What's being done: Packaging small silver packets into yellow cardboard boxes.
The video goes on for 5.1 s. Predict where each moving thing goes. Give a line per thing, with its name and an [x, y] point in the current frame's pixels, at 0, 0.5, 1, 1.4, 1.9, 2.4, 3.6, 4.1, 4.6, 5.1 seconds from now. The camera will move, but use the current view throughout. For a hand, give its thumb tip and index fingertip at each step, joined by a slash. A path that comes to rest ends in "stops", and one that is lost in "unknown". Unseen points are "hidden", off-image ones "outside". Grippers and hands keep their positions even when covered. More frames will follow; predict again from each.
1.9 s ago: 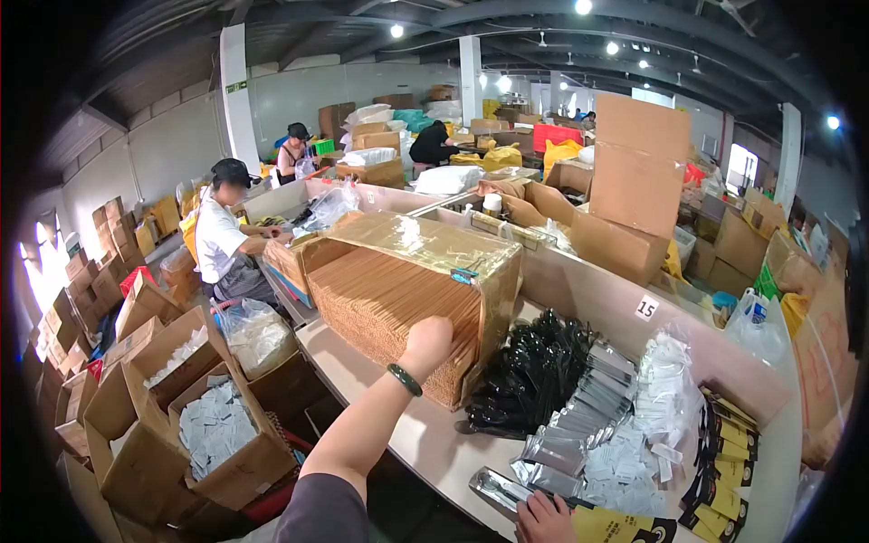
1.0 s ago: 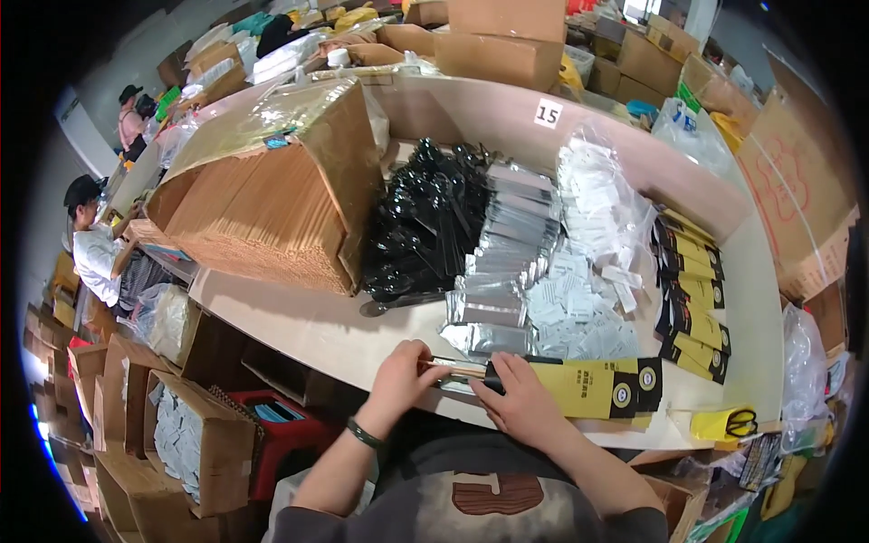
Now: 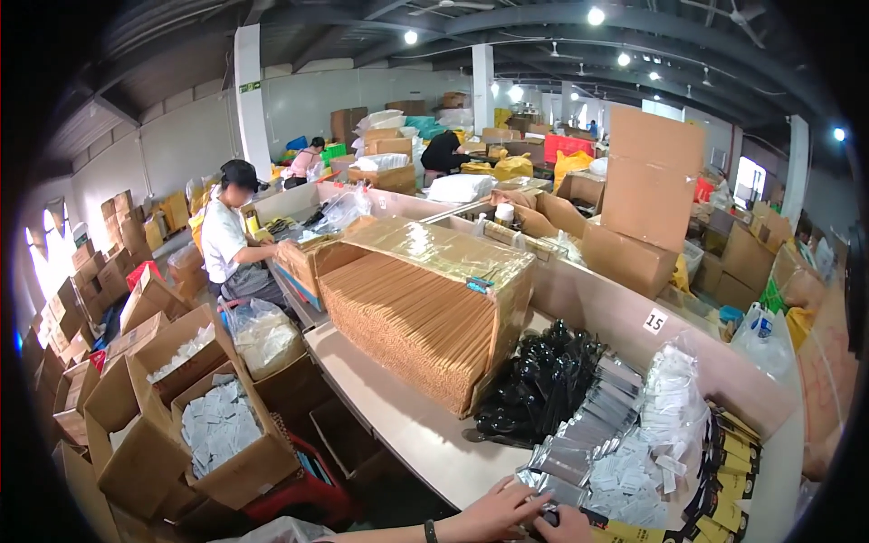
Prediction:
metal filling chute: [546, 500] [564, 489] [546, 488] [531, 506] [531, 498] [524, 493] [524, 486] stops
yellow and black pouch: [611, 536] [704, 537] stops
yellow and black pouch: hidden [616, 539] [624, 540] [602, 533] [603, 526] [590, 534] [580, 536] [580, 536] outside [598, 539]
black plastic spoon: hidden hidden hidden hidden hidden hidden [564, 474] [513, 480] [495, 461] [495, 484]
small white sachets: hidden hidden hidden hidden [661, 467] hidden [648, 473] [591, 471] [505, 478] [518, 470]
left hand: [530, 524]/[551, 493] [505, 531]/[505, 514] [491, 517]/[491, 498] [481, 518]/[504, 492] outside/[603, 500] outside/[589, 506] [539, 487]/[548, 468] [494, 499]/[490, 489] [484, 478]/[480, 470] [488, 499]/[482, 481]
right hand: [538, 540]/[542, 512] [639, 515]/[652, 509] [555, 519]/[573, 526] [535, 517]/[538, 520] [671, 472]/[670, 470] [621, 489]/[623, 481] [642, 482]/[644, 478] [601, 477]/[603, 472] [510, 492]/[515, 488] [525, 484]/[529, 479]

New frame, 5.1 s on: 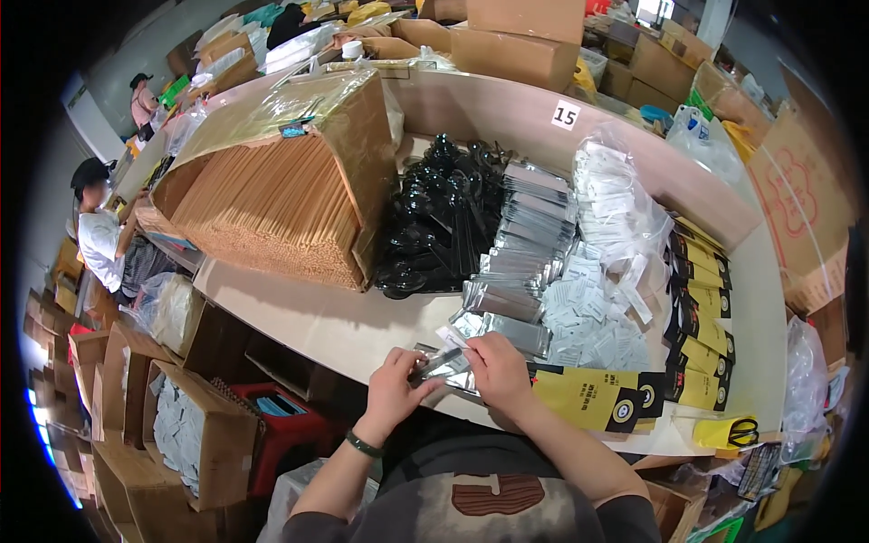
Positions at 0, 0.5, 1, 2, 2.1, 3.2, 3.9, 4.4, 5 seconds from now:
metal filling chute: [449, 371] [436, 366] [438, 383] [468, 371] [470, 372] [471, 385] [472, 376] [473, 371] [461, 386]
yellow and black pouch: [577, 398] [579, 395] [576, 391] [590, 394] [591, 397] [589, 397] [597, 406] [698, 426] [714, 296]
stack of yellow and black pouches: [702, 301] [702, 301] [702, 301] [702, 301] [702, 301] [702, 301] [702, 301] [705, 300] [702, 242]
wooden chopsticks: hidden hidden hidden [400, 346] [431, 364] [473, 360] hidden hidden hidden
black plastic spoon: [437, 362] [409, 324] [422, 341] [451, 375] [451, 375] hidden hidden hidden hidden
left hand: [437, 381]/[423, 363] [394, 346]/[394, 341] [437, 341]/[432, 331] [335, 336]/[341, 332] [358, 351]/[363, 348] [462, 368]/[450, 351] [453, 389]/[474, 358] [429, 401]/[419, 368] [423, 411]/[409, 382]
right hand: [468, 354]/[471, 347] [455, 376]/[455, 365] [483, 407]/[473, 382] [500, 410]/[487, 390] [502, 411]/[489, 390] [497, 407]/[504, 379] [478, 412]/[479, 398] [680, 404]/[693, 332] [692, 289]/[689, 250]

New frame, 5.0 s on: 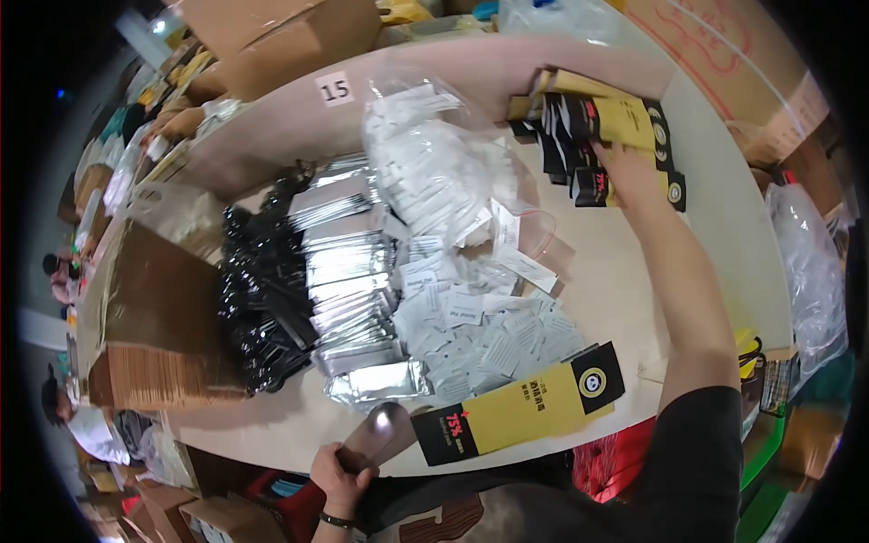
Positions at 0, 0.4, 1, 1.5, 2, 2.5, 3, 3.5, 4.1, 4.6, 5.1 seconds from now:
metal filling chute: [376, 437] [427, 432] [390, 429] [376, 444] [367, 440] stops
yellow and black pouch: [649, 190] [647, 260] stops
yellow and black pouch: [520, 410] [520, 410] [504, 414] [456, 443] [442, 450] stops
stack of yellow and black pouches: [604, 129] [602, 161] stops
black plastic spoon: hidden hidden hidden hidden hidden hidden hidden [240, 368] [357, 370] [305, 395] [304, 400]
silver foil packet: hidden hidden hidden hidden hidden hidden hidden hidden [400, 375] [340, 376] [347, 395]
small white sachets: hidden hidden hidden hidden hidden [471, 292] [427, 312] [431, 311] [431, 307] [430, 312] [413, 329]
left hand: [366, 463]/[337, 445] [420, 491]/[406, 441] [376, 461]/[355, 435] [384, 460]/[361, 418] [338, 442]/[326, 427] [319, 429]/[309, 414] [290, 338]/[289, 333] [272, 392]/[271, 388] [376, 386]/[362, 376] [329, 387]/[322, 370] [327, 395]/[315, 385]
right hand: [619, 188]/[593, 144] [517, 426]/[506, 385] [427, 426]/[452, 422] [462, 323]/[473, 313] [480, 312]/[482, 299] [472, 304]/[467, 293] [443, 313]/[454, 299] [452, 326]/[457, 322] [453, 341]/[456, 335] [442, 323]/[442, 313] [423, 339]/[423, 326]

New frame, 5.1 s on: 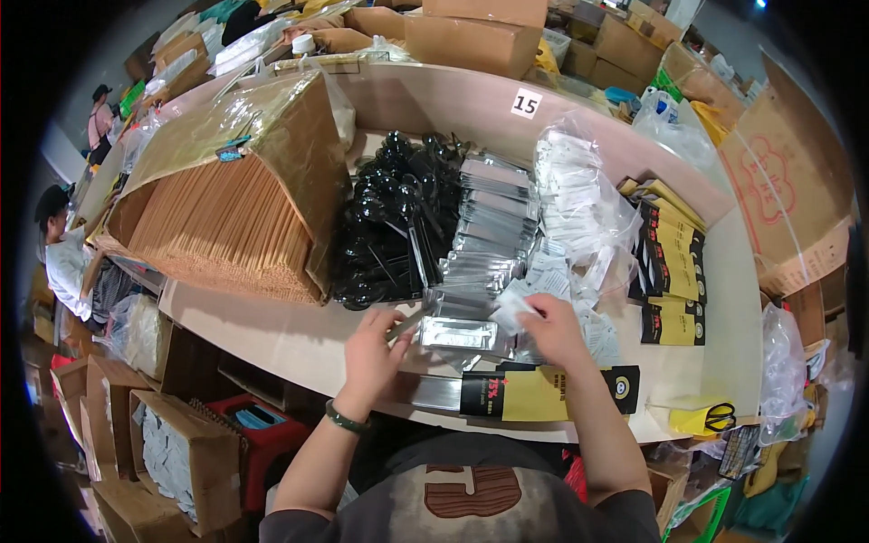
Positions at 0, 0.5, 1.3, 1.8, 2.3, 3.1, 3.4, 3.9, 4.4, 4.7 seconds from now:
metal filling chute: [428, 392] [428, 392] [426, 401] [422, 381] [434, 384] [426, 394] [413, 386] [429, 388] [446, 367] [456, 355]
yellow and black pouch: [532, 396] [532, 396] [545, 393] [561, 396] [564, 397] [552, 397] [549, 393] [550, 398] [554, 393] [697, 343]
wooden chopsticks: hidden hidden hidden hidden hidden [446, 367] [388, 385] [420, 369] hidden hidden
black plastic spoon: [405, 326] [363, 350] [391, 375] [413, 393] [413, 393] [413, 393] [413, 393] hidden hidden hidden
small white sachets: [512, 307] [463, 356] [426, 385] hidden hidden hidden hidden hidden hidden hidden
left hand: [409, 335]/[402, 321] [372, 367]/[366, 359] [422, 396]/[416, 391] [298, 231]/[287, 231] [259, 216]/[260, 210] [394, 385]/[395, 379] [333, 389]/[332, 387] [420, 374]/[400, 361] [431, 408]/[432, 376] [433, 409]/[414, 390]
right hand: [518, 317]/[518, 308] [470, 344]/[468, 339] [453, 417]/[444, 399] [460, 412]/[448, 400] [473, 414]/[457, 399] [462, 419]/[446, 394] [466, 418]/[449, 393] [461, 415]/[460, 387] [461, 424]/[447, 404] [618, 337]/[632, 332]

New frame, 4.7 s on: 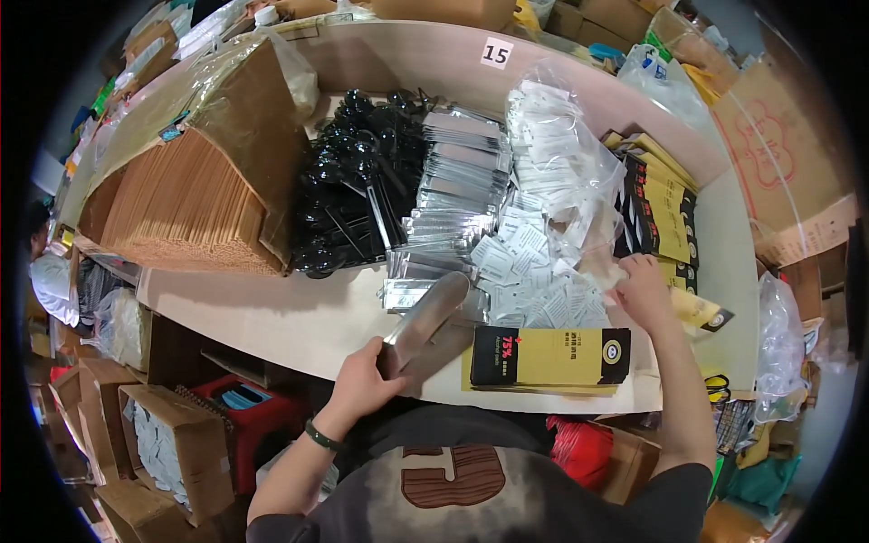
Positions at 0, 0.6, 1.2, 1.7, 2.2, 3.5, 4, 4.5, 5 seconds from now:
metal filling chute: [425, 322] [424, 332] [401, 360] [403, 359] [390, 358] [373, 366] [376, 363] [385, 349] [393, 366]
yellow and black pouch: [686, 305] [661, 294] stops
yellow and black pouch: [551, 357] [555, 356] [501, 353] [509, 355] [509, 355] [525, 357] [514, 357] [519, 347] [528, 360]
black plastic spoon: hidden hidden hidden hidden hidden [315, 318] [325, 307] [388, 386] [388, 386]
small white sachets: hidden hidden hidden hidden [492, 260] [386, 351] hidden hidden hidden
left hand: [404, 381]/[384, 361] [392, 374]/[379, 346] [399, 389]/[393, 336] [389, 378]/[378, 345] [345, 363]/[341, 345] [329, 337]/[331, 326] [323, 322]/[318, 310] [198, 221]/[201, 214] [326, 371]/[327, 368]
right hand: [600, 298]/[615, 292] [457, 361]/[484, 363] [518, 239]/[523, 242] [558, 264]/[557, 261] [499, 280]/[500, 269] [396, 367]/[380, 349] [416, 386]/[393, 366] [422, 387]/[407, 359] [441, 390]/[419, 366]

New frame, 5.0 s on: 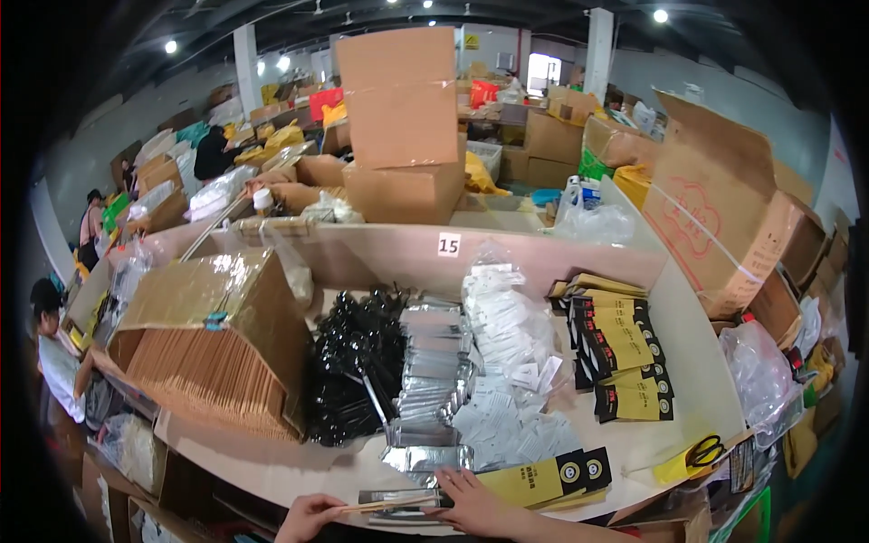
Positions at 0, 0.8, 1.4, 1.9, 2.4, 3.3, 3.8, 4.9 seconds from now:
metal filling chute: [399, 506] [392, 488] [457, 479] [516, 506] [412, 513] [409, 500] [407, 493] [381, 499]
yellow and black pouch: [519, 486] [507, 476] [586, 422] [636, 395] stops
yellow and black pouch: hidden hidden hidden [547, 471] [543, 478] [487, 468] [498, 479] [475, 480]
left hand: [340, 512]/[340, 510] [439, 495]/[430, 477] [427, 496]/[421, 479] [458, 537]/[466, 512] [378, 526]/[378, 500] [377, 480]/[373, 457] [390, 488]/[383, 475] [364, 493]/[362, 485]
right hand: [445, 522]/[422, 504] [444, 509]/[437, 492] [512, 465]/[509, 451] [470, 504]/[470, 482] [457, 493]/[463, 492] [737, 380]/[750, 367] [546, 245]/[554, 245] [701, 323]/[706, 316]

